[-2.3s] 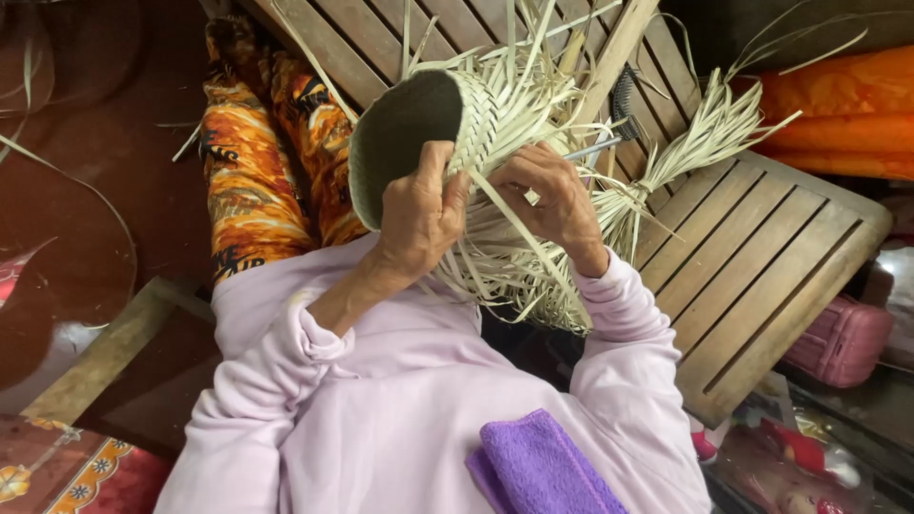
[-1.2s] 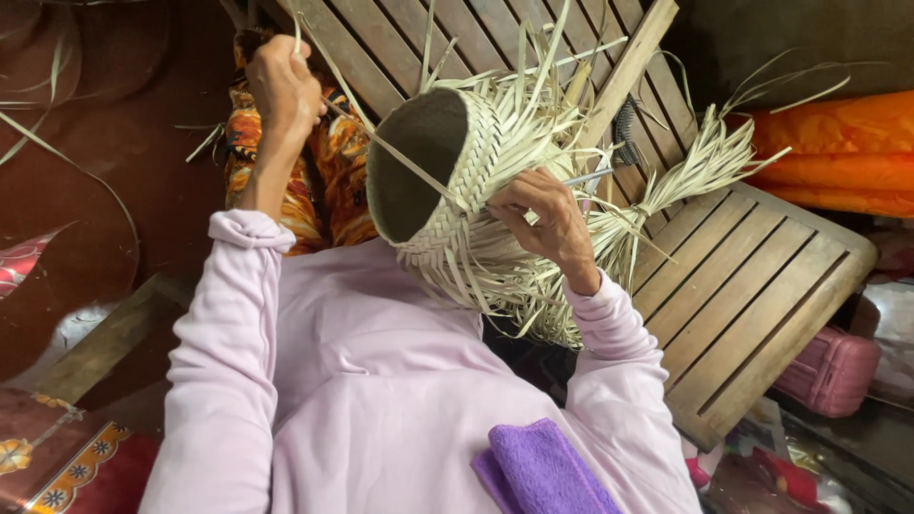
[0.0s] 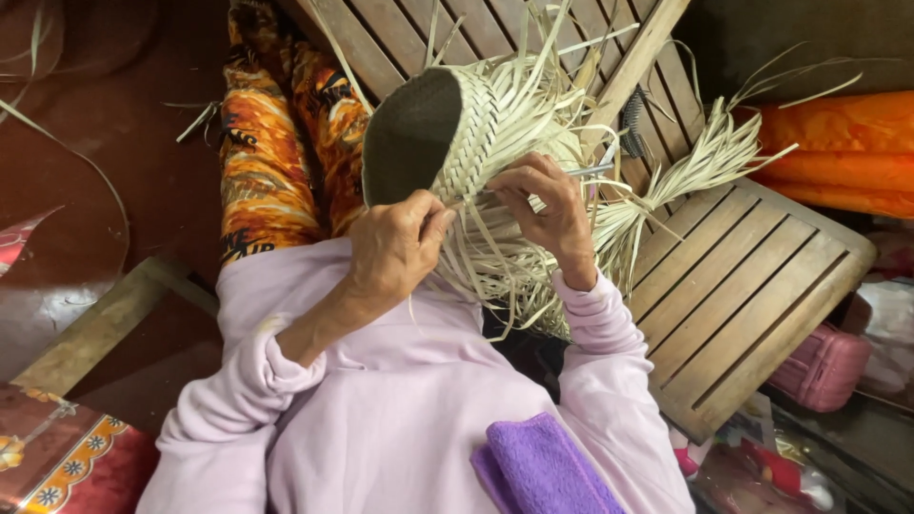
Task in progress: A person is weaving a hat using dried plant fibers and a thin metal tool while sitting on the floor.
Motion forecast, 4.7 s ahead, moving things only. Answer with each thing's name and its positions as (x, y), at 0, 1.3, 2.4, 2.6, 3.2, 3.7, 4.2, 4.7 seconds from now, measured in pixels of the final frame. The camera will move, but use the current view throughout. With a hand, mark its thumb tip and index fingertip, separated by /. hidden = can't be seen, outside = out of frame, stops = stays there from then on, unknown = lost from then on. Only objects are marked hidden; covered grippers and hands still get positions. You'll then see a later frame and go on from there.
woven straw hat with loose fibers: (468, 160) (466, 137) (461, 133) (464, 131) (466, 130) (471, 132) (478, 142) (475, 149)
thin metal weaving tool: (554, 177) (536, 170) (530, 164) (530, 164) (532, 166) (547, 174) (556, 188) (601, 214)
left hand: (448, 214)/(436, 222) (443, 169)/(447, 168) (449, 165)/(449, 165) (450, 163)/(451, 166) (464, 160)/(458, 154) (463, 165)/(468, 168) (471, 154)/(458, 182) (461, 152)/(446, 185)
right hand: (491, 186)/(487, 188) (490, 170)/(486, 167) (489, 164)/(487, 161) (491, 164)/(489, 161) (491, 163)/(486, 159) (511, 170)/(486, 169) (525, 188)/(489, 175) (574, 189)/(536, 162)

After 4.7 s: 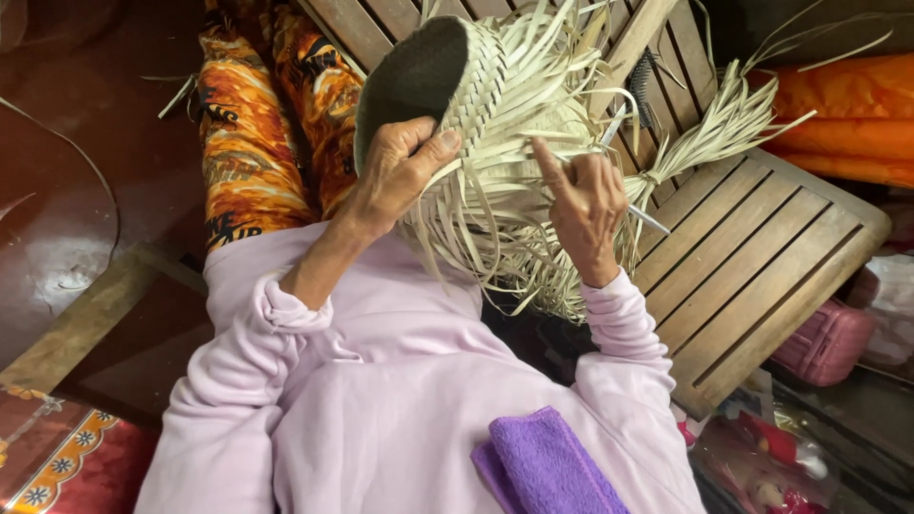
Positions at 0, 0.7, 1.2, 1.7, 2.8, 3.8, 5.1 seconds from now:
thin metal weaving tool: (606, 197) (581, 180) (562, 167) (574, 193) hidden (596, 175) (548, 154)
left hand: (455, 132)/(441, 169) (460, 142)/(422, 170) (468, 153)/(441, 178) (466, 153)/(443, 181) (469, 168)/(447, 182) (462, 171)/(447, 182) (416, 104)/(427, 99)
right hand: (577, 170)/(537, 141) (724, 134)/(713, 127) (533, 155)/(522, 155) (614, 132)/(611, 143) (627, 128)/(616, 140) (537, 174)/(510, 169) (478, 167)/(474, 168)

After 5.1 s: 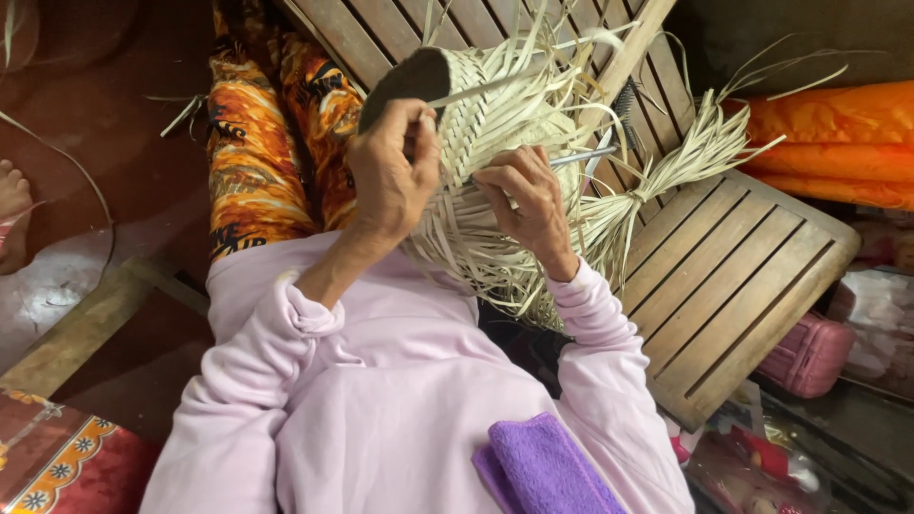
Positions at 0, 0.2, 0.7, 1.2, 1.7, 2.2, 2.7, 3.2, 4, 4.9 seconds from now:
woven straw hat with loose fibers: (471, 148) (467, 150) (457, 149) (463, 143) (462, 139) (459, 135) (456, 133) (456, 136) (458, 134) (466, 129)
thin metal weaving tool: (546, 166) (551, 168) (532, 166) (549, 149) (540, 151) (535, 152) (530, 161) (526, 162) (525, 165) (538, 173)
left hand: (425, 118)/(435, 113) (340, 45)/(358, 37) (334, 37)/(360, 38) (414, 138)/(419, 156) (438, 192)/(442, 197) (436, 186)/(436, 190) (433, 180)/(426, 185) (431, 183)/(428, 191) (436, 179)/(434, 185) (447, 170)/(438, 171)
right hand: (480, 177)/(476, 179) (485, 184)/(483, 186) (426, 218)/(425, 204) (501, 167)/(496, 152) (481, 176)/(480, 158) (493, 163)/(496, 149) (484, 168)/(490, 162) (479, 174)/(484, 173) stops

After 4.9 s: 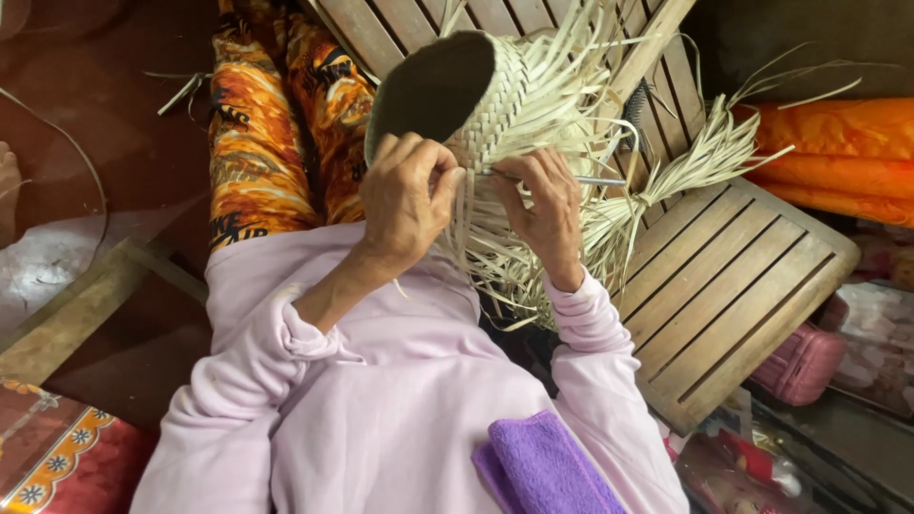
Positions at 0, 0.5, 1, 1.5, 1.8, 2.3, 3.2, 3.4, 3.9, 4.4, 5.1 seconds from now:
woven straw hat with loose fibers: (480, 128) (479, 144) (492, 148) (484, 144) (485, 144) (487, 146) (484, 146) (487, 147) (482, 148) (480, 150) (486, 145)
thin metal weaving tool: (551, 177) (544, 196) (537, 214) (547, 208) (566, 190) (547, 205) (647, 174) (584, 223) (545, 199) (545, 192) (547, 164)
left hand: (458, 169)/(449, 170) (471, 179)/(449, 187) (485, 178)/(464, 199) (481, 177)/(463, 195) (479, 177)/(462, 193) (482, 177)/(465, 195) (475, 175)/(456, 194) (479, 174)/(459, 194) (499, 171)/(476, 187) (501, 205)/(455, 145) (473, 193)/(466, 194)
right hand: (489, 173)/(493, 168) (653, 154)/(649, 157) (496, 192)/(499, 193) (506, 180)/(515, 175) (545, 170)/(543, 160) (516, 184)/(510, 181) (650, 145)/(646, 139) (565, 178)/(564, 178) (505, 174)/(503, 180) (505, 177)/(502, 191) (519, 159)/(517, 175)

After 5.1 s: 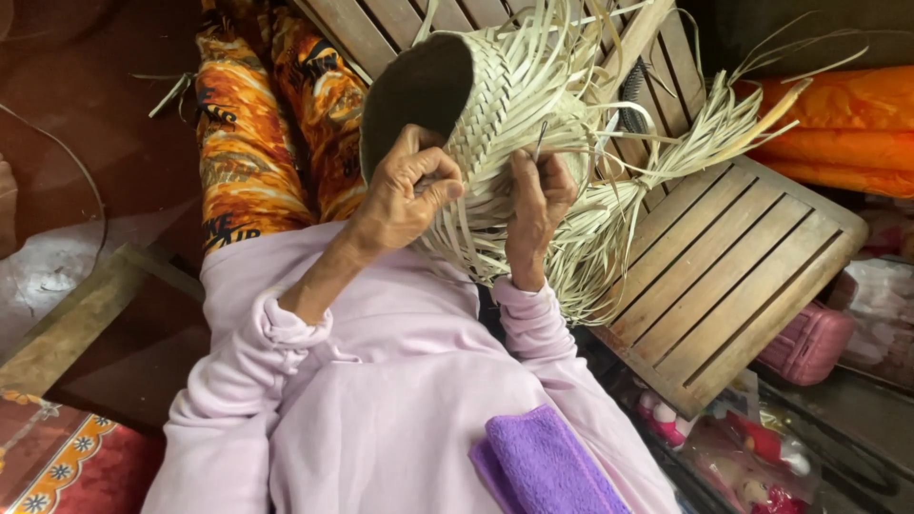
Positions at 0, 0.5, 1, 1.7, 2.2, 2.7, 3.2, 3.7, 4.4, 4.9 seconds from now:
thin metal weaving tool: (537, 151) (553, 162) (562, 166) (602, 194) (607, 153) (569, 173) (587, 171) (592, 170) (584, 157) (547, 139)
left hand: (463, 184)/(456, 186) (470, 184)/(440, 130) (474, 192)/(452, 182) (486, 199)/(467, 184) (484, 200)/(474, 185) (489, 204)/(466, 187) (480, 194)/(457, 195) (455, 152)/(444, 172) (456, 155)/(433, 179) (455, 159)/(453, 160)
right hand: (508, 147)/(506, 164) (540, 144)/(538, 162) (551, 145)/(549, 160) (546, 195)/(508, 185) (534, 185)/(511, 194) (519, 184)/(520, 186) (528, 176)/(531, 182) (509, 169)/(521, 175) (494, 160)/(497, 171) (473, 158)/(478, 163)

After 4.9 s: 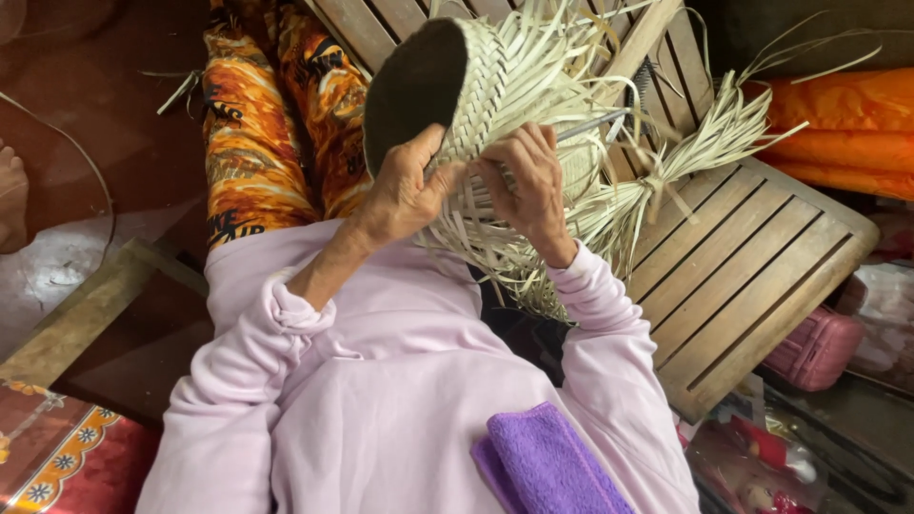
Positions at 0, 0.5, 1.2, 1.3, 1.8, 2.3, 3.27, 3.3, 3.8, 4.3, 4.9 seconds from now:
woven straw hat with loose fibers: (474, 123) (472, 116) (474, 129) (474, 130) (470, 125) (474, 123) (479, 115) (479, 113) (483, 112) stops
thin metal weaving tool: (551, 138) (555, 125) (553, 145) (553, 146) (548, 155) (537, 168) stops
left hand: (459, 158)/(457, 159) (460, 149)/(462, 149) (255, 26)/(274, 30) (212, 31)/(234, 12) (410, 200)/(426, 189) (438, 183)/(432, 191) (454, 174)/(452, 180) (454, 174)/(453, 180) (458, 170)/(457, 174) (464, 165)/(459, 170) (470, 165)/(463, 170)
right hand: (477, 158)/(482, 163) (468, 148)/(473, 154) (476, 175)/(483, 177) (478, 174)/(484, 176) (487, 176)/(479, 173) (486, 170)/(477, 173) (499, 165)/(494, 168) stops

